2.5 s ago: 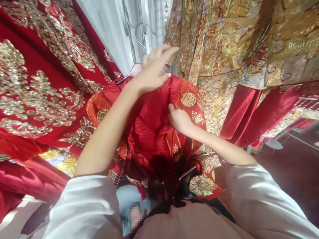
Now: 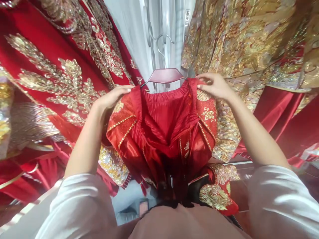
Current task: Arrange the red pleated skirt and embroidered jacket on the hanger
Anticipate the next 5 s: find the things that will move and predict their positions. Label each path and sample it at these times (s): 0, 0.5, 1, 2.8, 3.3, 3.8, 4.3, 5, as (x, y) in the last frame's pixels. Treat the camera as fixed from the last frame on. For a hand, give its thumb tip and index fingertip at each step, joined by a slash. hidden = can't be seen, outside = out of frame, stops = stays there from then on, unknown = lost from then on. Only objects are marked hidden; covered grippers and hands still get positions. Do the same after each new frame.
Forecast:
red pleated skirt: (163, 139) (164, 137) (165, 133) (165, 134) (166, 133) (165, 131) stops
left hand: (135, 93)/(139, 92) (143, 89)/(136, 97) (137, 94)/(133, 78) (163, 186)/(162, 192) (164, 138)/(167, 142) (170, 147)/(167, 143) (168, 133)/(167, 140) (168, 136)/(166, 143)
right hand: (195, 87)/(194, 84) (199, 80)/(201, 88) (167, 146)/(169, 148) (165, 133)/(166, 134) (171, 145)/(170, 144) (164, 134)/(164, 138) (169, 140)/(164, 138) (167, 135)/(169, 129)

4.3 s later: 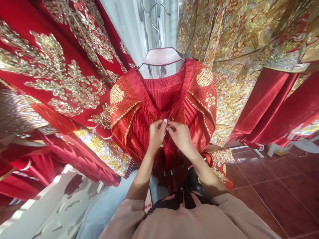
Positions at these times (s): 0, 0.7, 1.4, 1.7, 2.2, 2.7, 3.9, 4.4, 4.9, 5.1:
red pleated skirt: (164, 116) (164, 115) (165, 114) (165, 115) (166, 125) (166, 121) (167, 121) (168, 117) (168, 115) (168, 115)
left hand: (167, 119)/(167, 126) (168, 122)/(166, 130) (173, 120)/(174, 120) (172, 119)/(170, 122) (167, 118)/(161, 116) (128, 89)/(127, 87) (135, 80)/(133, 81) (152, 74)/(152, 76) (161, 84)/(161, 87) (160, 85)/(161, 87)
right hand: (169, 126)/(164, 125) (167, 120)/(168, 115) (173, 119)/(174, 118) (175, 121)/(176, 119) (178, 110)/(178, 116) (210, 80)/(208, 84) (186, 76)/(192, 80) (168, 77)/(162, 81) (167, 79)/(158, 82) (165, 80)/(157, 83)

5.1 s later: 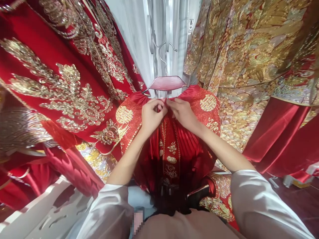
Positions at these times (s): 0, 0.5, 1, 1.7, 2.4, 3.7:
left hand: (164, 108)/(164, 110) (153, 111)/(152, 114) (157, 102)/(155, 107) (153, 114)/(150, 117) (131, 88)/(127, 99) (150, 170)/(145, 159)
right hand: (169, 105)/(161, 106) (179, 107)/(182, 109) (179, 102)/(182, 105) (181, 103)/(185, 106) (214, 93)/(212, 103) (220, 195)/(218, 192)

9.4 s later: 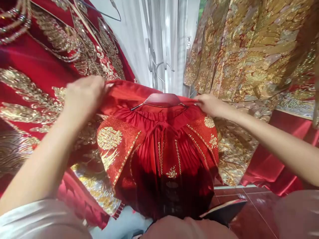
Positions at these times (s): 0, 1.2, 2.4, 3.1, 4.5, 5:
red jacket with gold embroidery: (150, 94) (156, 108) (154, 161) (168, 149) (167, 142) (170, 154)
left hand: (112, 88)/(108, 95) (101, 108)/(106, 109) (115, 165)/(121, 149) (121, 178)/(112, 177) (142, 206)/(142, 207) (145, 113)/(136, 99)
right hand: (198, 106)/(191, 109) (213, 102)/(209, 103) (196, 153)/(191, 132) (171, 180)/(175, 162) (201, 213)/(200, 199) (200, 120)/(200, 106)

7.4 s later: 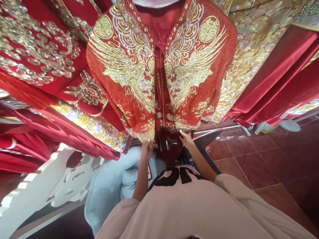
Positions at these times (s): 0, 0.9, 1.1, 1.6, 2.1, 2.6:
left hand: (151, 139)/(150, 140) (167, 138)/(165, 138) (168, 138)/(166, 137) (169, 138)/(165, 136) (168, 136)/(165, 135) (167, 139)/(164, 138)
right hand: (181, 131)/(183, 130) (170, 139)/(173, 138) (170, 141)/(173, 136) (169, 139)/(172, 134) (169, 141)/(172, 135) (170, 140)/(172, 143)

